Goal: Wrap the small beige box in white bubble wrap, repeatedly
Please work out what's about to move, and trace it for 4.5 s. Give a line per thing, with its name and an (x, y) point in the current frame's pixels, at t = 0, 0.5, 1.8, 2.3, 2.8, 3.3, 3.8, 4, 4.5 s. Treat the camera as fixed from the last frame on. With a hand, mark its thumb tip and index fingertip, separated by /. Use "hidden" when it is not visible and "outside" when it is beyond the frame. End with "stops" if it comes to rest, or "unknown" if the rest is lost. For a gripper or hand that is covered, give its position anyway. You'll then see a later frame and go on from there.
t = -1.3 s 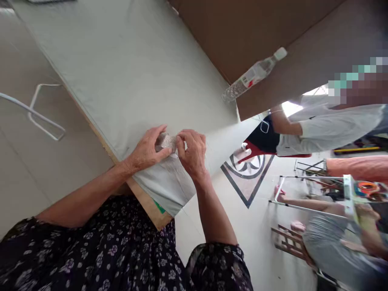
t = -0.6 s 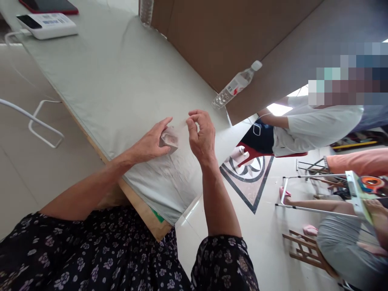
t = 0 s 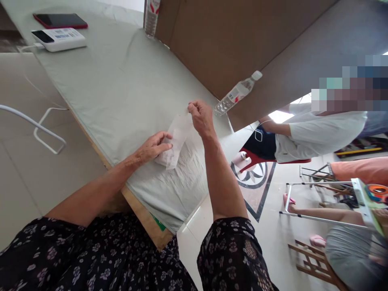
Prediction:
small beige box: (164, 157) (164, 153) (170, 150) (170, 150) (171, 144) (171, 144) (169, 143) (198, 141) (209, 145)
left hand: (172, 146)/(173, 138) (166, 135)/(171, 132) (152, 125)/(149, 127) (151, 136)/(154, 123) (155, 137)/(156, 119) (153, 152)/(152, 146) (160, 163)/(161, 136) (160, 163)/(163, 138) (164, 151)/(169, 136)
right hand: (188, 104)/(188, 110) (170, 137)/(174, 136) (195, 134)/(192, 137) (191, 139)/(195, 134) (188, 139)/(191, 132) (176, 168)/(174, 166) (168, 149)/(171, 136) (193, 145)/(199, 136) (183, 149)/(183, 137)

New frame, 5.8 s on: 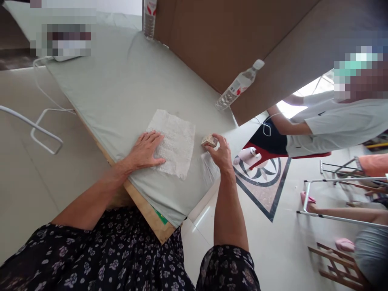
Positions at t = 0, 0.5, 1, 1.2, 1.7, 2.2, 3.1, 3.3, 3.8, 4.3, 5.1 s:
small beige box: (208, 142) (169, 144) (170, 143) (169, 143) (169, 144) (169, 144) (167, 146) (167, 147) (163, 147) stops
white bubble wrap sheet: (172, 144) (172, 144) (172, 144) (172, 144) (172, 144) (170, 136) (169, 136) (169, 137) (167, 135) stops
left hand: (162, 160)/(163, 137) (162, 160)/(162, 134) (162, 160)/(161, 133) (161, 160)/(161, 134) (149, 169)/(154, 148) (162, 145)/(159, 147) (164, 140)/(161, 141) (164, 140)/(161, 141) (151, 138)/(151, 130) (149, 138)/(140, 134) (152, 135)/(147, 131)
right hand: (205, 146)/(209, 136) (164, 149)/(166, 136) (165, 149)/(168, 135) (165, 149)/(167, 135) (165, 176)/(166, 165) (173, 153)/(175, 154) (176, 144)/(177, 143) (185, 144)/(182, 142) (165, 149)/(161, 143) stops

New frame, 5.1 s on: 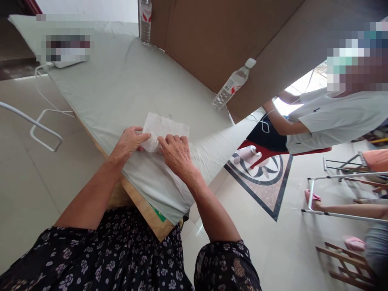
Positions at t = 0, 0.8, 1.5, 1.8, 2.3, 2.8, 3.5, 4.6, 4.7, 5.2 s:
small beige box: (161, 145) (166, 146) (168, 147) (168, 148) (167, 148) (167, 147) (169, 149) (162, 149) stops
white bubble wrap sheet: (164, 133) (173, 131) (173, 134) (173, 135) (169, 132) (170, 134) (170, 133) (163, 148) stops
left hand: (150, 134)/(146, 131) (163, 143)/(165, 144) (166, 145)/(166, 142) (167, 145)/(166, 144) (166, 146)/(168, 141) (164, 146)/(166, 130) (166, 148)/(170, 142) (161, 146)/(164, 138) (163, 147)/(166, 138) (167, 147)/(169, 141)
right hand: (165, 145)/(159, 142) (173, 151)/(163, 149) (176, 146)/(188, 134) (175, 142)/(186, 128) (168, 141)/(171, 129) (180, 138)/(182, 132) (168, 130)/(172, 133) (166, 152)/(161, 141) (164, 148)/(162, 140) (170, 141)/(166, 144)

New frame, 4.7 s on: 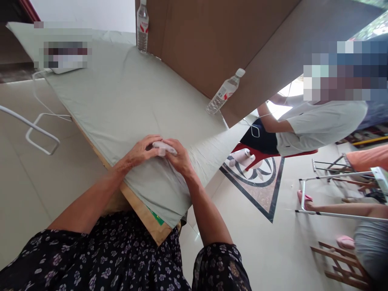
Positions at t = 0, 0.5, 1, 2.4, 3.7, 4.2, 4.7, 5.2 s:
white bubble wrap sheet: (163, 149) (161, 149) (158, 151) (159, 150) (158, 150) (157, 149) (155, 147) (162, 143)
left hand: (160, 151)/(163, 142) (164, 151)/(166, 145) (162, 151)/(165, 146) (158, 148)/(158, 132) (157, 146)/(156, 132) (146, 141)/(146, 130) (156, 153)/(154, 131) (161, 156)/(159, 127)
right hand: (161, 151)/(159, 144) (167, 145)/(163, 148) (159, 152)/(158, 148) (159, 136)/(158, 138) (157, 156)/(156, 146) (168, 149)/(166, 147) (161, 146)/(158, 149) (168, 121)/(166, 123)

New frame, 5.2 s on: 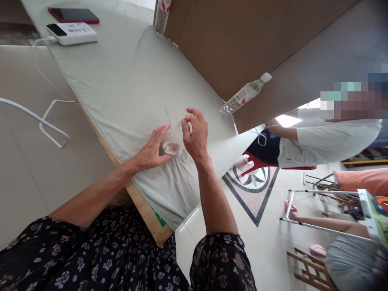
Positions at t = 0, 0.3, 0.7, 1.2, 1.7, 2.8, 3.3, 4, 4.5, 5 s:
small beige box: (170, 149) (167, 155) (168, 155) (170, 152) (167, 152) (170, 148) (170, 148) (211, 146) stops
left hand: (169, 156)/(172, 124) (173, 153)/(173, 128) (171, 150)/(173, 135) (170, 142)/(166, 134) (162, 140)/(158, 141) (157, 143)/(158, 119) (155, 156)/(162, 145) (150, 163)/(156, 147) (165, 155)/(170, 138) (156, 155)/(156, 133)
right hand: (184, 120)/(180, 122) (193, 104)/(190, 109) (190, 127)/(191, 131) (191, 136)/(188, 141) (191, 137)/(187, 142) (183, 153)/(181, 146) (181, 158)/(178, 156) (207, 148)/(214, 141) (170, 150)/(171, 138) (178, 151)/(180, 145)

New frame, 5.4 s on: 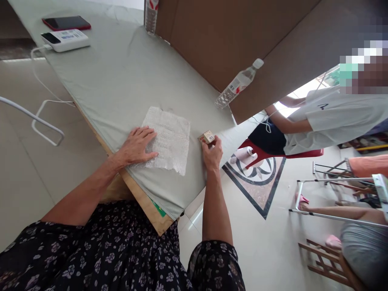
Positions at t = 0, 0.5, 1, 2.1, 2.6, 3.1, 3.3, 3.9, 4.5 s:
small beige box: (208, 138) (166, 140) (166, 139) (167, 140) (167, 140) (167, 141) (168, 140) (163, 141) (161, 140)
white bubble wrap sheet: (166, 141) (166, 141) (166, 141) (166, 141) (168, 129) (169, 128) (169, 128) (167, 128) (165, 128)
left hand: (156, 152)/(158, 135) (155, 152)/(158, 132) (155, 152)/(158, 132) (150, 155)/(154, 156) (165, 140)/(163, 138) (166, 135)/(164, 134) (166, 136)/(163, 135) (152, 135)/(154, 126) (145, 132)/(137, 128)
right hand: (204, 141)/(213, 135) (166, 146)/(168, 135) (166, 146)/(167, 134) (166, 177)/(165, 162) (174, 138)/(176, 141) (172, 136)/(175, 137) (176, 135)/(176, 132) (165, 143)/(160, 139) (162, 143)/(160, 140)

